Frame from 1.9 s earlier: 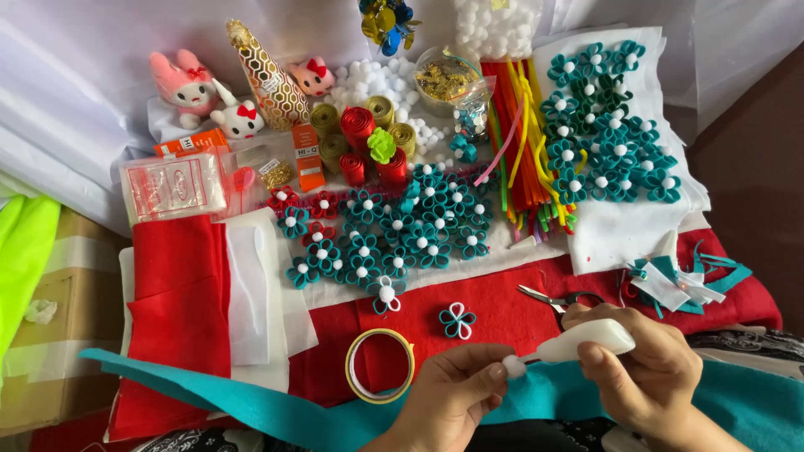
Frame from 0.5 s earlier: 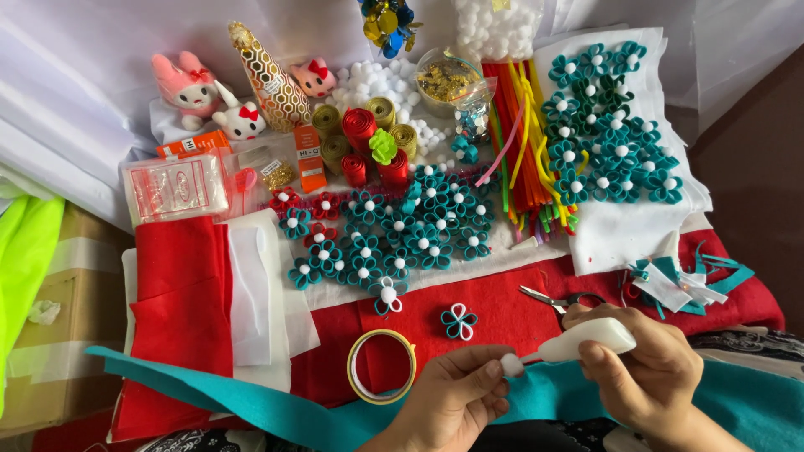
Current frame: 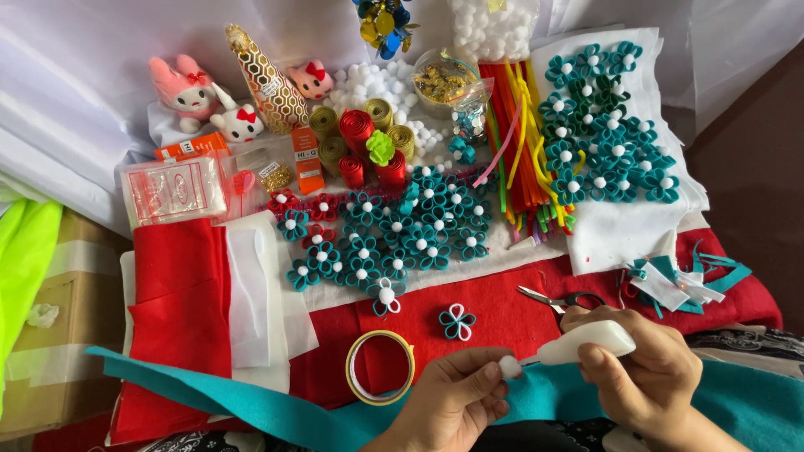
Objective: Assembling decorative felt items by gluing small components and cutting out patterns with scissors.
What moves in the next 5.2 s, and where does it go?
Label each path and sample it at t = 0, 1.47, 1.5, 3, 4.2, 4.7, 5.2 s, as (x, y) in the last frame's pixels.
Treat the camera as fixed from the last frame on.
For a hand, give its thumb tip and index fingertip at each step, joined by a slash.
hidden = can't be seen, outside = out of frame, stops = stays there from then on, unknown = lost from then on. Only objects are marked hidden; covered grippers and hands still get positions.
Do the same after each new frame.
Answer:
white glue bottle: (588, 342) (631, 299) (632, 293) (631, 269) (651, 236) (698, 211) (599, 268)
small white pom-pom: (509, 367) (475, 346) (470, 342) hidden (458, 325) stops
left hand: (499, 366)/(514, 352) (465, 352)/(474, 334) (459, 347)/(467, 329) (462, 335)/(465, 315) (473, 368)/(436, 329) (450, 343)/(446, 347) (450, 347)/(443, 348)
right hand: (594, 347)/(586, 326) (642, 297)/(611, 290) (646, 288)/(612, 285) (645, 260)/(611, 274) (647, 250)/(665, 242) (667, 224)/(694, 223) (605, 280)/(625, 283)

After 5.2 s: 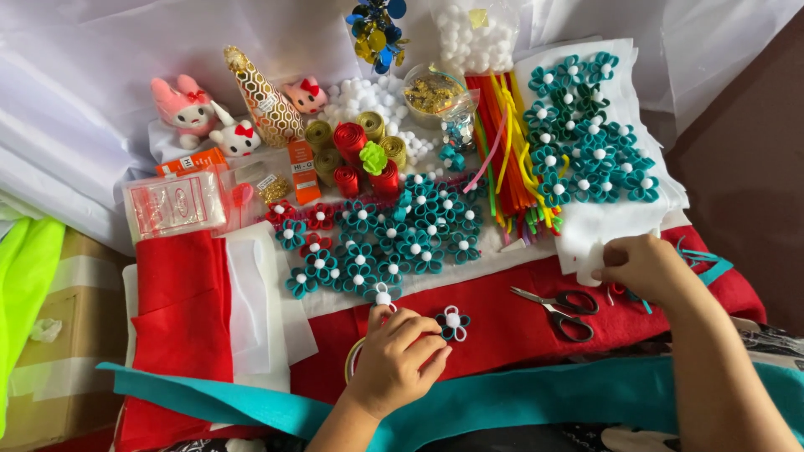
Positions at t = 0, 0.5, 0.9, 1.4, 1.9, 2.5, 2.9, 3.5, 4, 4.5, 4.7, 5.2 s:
left hand: (448, 345)/(441, 347) (449, 350)/(427, 351) (449, 346)/(424, 341) (439, 339)/(427, 344) (441, 342)/(429, 342) (450, 342)/(431, 340) (446, 341)/(432, 340) (455, 352)/(429, 347) (431, 327)/(427, 318) (413, 311)/(406, 314) (406, 308)/(403, 312) (320, 308)/(353, 303)
right hand: (597, 277)/(616, 279) (603, 239)/(608, 242) (471, 356)/(455, 289) (457, 350)/(446, 303) (455, 348)/(453, 324) (461, 333)/(450, 327) (456, 337)/(447, 320) (509, 291)/(490, 264) (499, 318)/(469, 281) (455, 337)/(456, 318) (453, 333)/(455, 318) (457, 316)/(458, 298)

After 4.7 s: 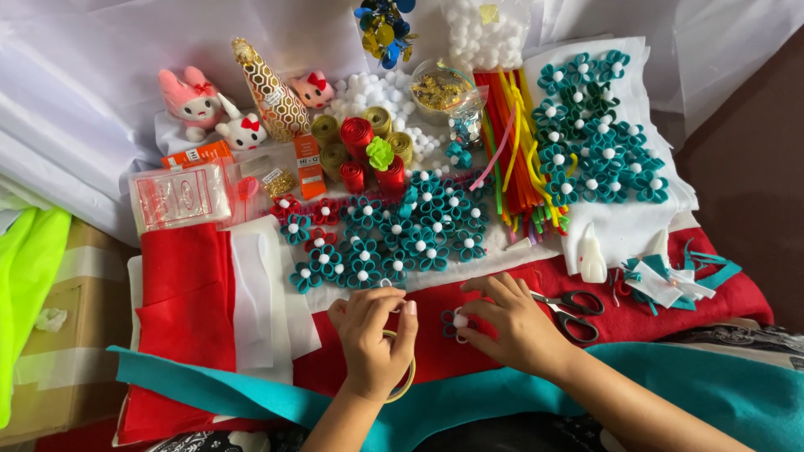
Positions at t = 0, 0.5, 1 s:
small white pom-pom: (460, 320) (462, 301) (423, 285)
teal and white felt flower: (456, 324) (461, 304) (425, 288)
left hand: (411, 303)/(408, 306) (325, 301)/(358, 296) (319, 298)/(354, 295)
right hand: (457, 329)/(459, 314) (462, 312)/(464, 294) (424, 295)/(428, 279)

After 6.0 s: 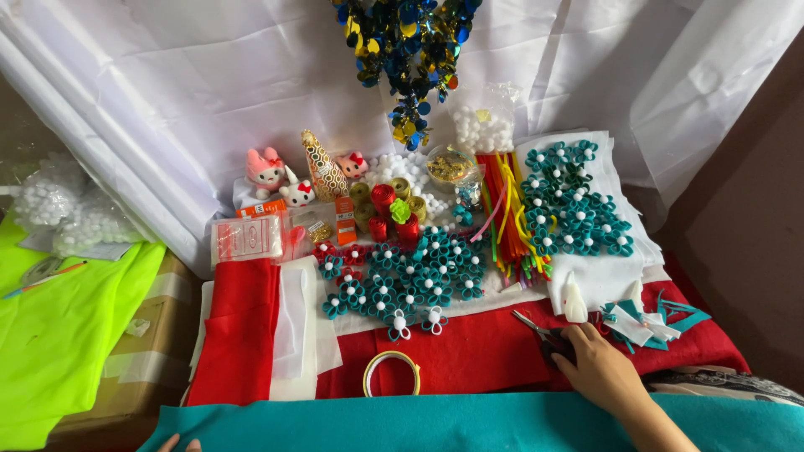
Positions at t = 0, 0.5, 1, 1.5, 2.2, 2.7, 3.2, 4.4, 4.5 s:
black-handled scissors: (545, 335) (546, 337) (575, 348) (510, 357) (516, 349) (519, 351) (532, 365) (500, 419) (499, 420)
long teal felt strip: hidden hidden (451, 429) (498, 431) (496, 425) (489, 427) (485, 427) (472, 442) (472, 441)
right hand: (554, 356)/(563, 337) (553, 357)/(562, 337) (584, 368)/(589, 344) (494, 394)/(507, 343) (499, 368)/(511, 332) (507, 390)/(520, 358) (517, 392)/(524, 384) (504, 447)/(485, 437) (505, 451)/(485, 440)

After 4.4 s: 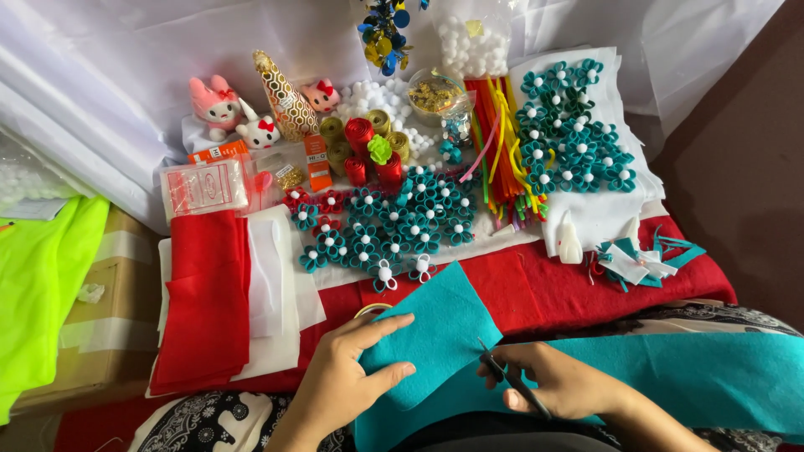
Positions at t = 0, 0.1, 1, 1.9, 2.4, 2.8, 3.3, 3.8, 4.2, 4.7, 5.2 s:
black-handled scissors: (499, 368) (499, 370) (496, 364) (491, 377) (481, 349) (481, 345) (479, 349) (477, 348) (521, 310) stops
long teal felt strip: (471, 394) (471, 394) (467, 387) (459, 387) (448, 381) (426, 368) stops
folded red felt: (205, 299) (205, 299) (205, 299) (205, 299) (205, 299) (205, 299) (208, 279) (178, 273) (319, 326) (361, 371) (361, 371)
white felt sheet: (264, 279) (264, 279) (264, 279) (264, 279) (264, 279) (264, 279) (264, 279) (264, 279) (264, 279) (264, 279) (218, 270)
left hand: (412, 369)/(412, 314) (412, 368)/(411, 313) (409, 366)/(408, 310) (385, 366)/(387, 320) unknown
right hand: (506, 399)/(482, 383) (508, 404)/(482, 386) (498, 400)/(483, 378) (492, 418)/(473, 370) (479, 392)/(482, 341) (472, 387)/(482, 327) (471, 380)/(483, 330) (470, 380)/(482, 329) (502, 325)/(507, 298) stops

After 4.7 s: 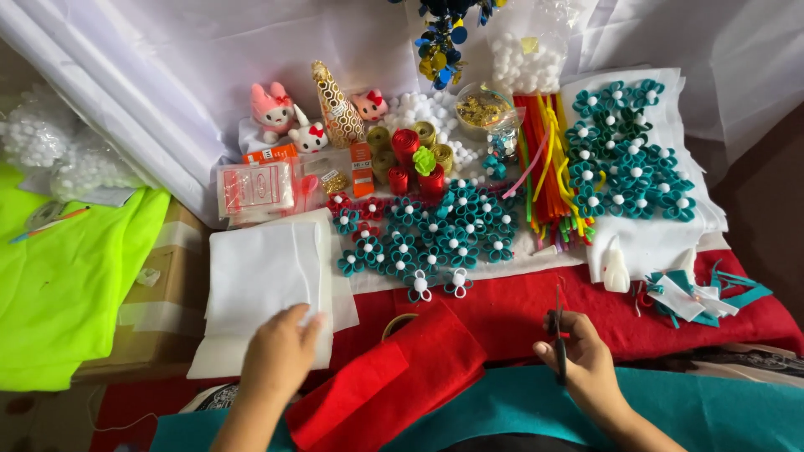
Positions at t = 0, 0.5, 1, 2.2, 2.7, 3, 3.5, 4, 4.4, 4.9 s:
black-handled scissors: (559, 333) (555, 332) (566, 332) (556, 320) (563, 317) (553, 325) (532, 372) (525, 367) (572, 309) (568, 312)
white felt sheet: (264, 274) (263, 269) (183, 231) (421, 376) (423, 376) (422, 375) (430, 380) (433, 382) (447, 386) (446, 381)
left hand: (323, 322)/(308, 304) (276, 303)/(273, 295) (75, 261)/(69, 253) (313, 362)/(317, 357) (313, 367)/(320, 359) (331, 354)/(301, 307) (421, 316)/(445, 309) (453, 319)/(476, 324) (472, 312)/(477, 306) (463, 301)/(470, 274)
right hand: (538, 345)/(546, 323) (535, 346)/(543, 321) (544, 343)/(552, 321) (537, 336)/(545, 317) (540, 331)/(551, 312) (534, 341)/(547, 327) (535, 408)/(538, 365) (531, 406)/(536, 353) (570, 339)/(581, 303) (559, 341)/(570, 311)

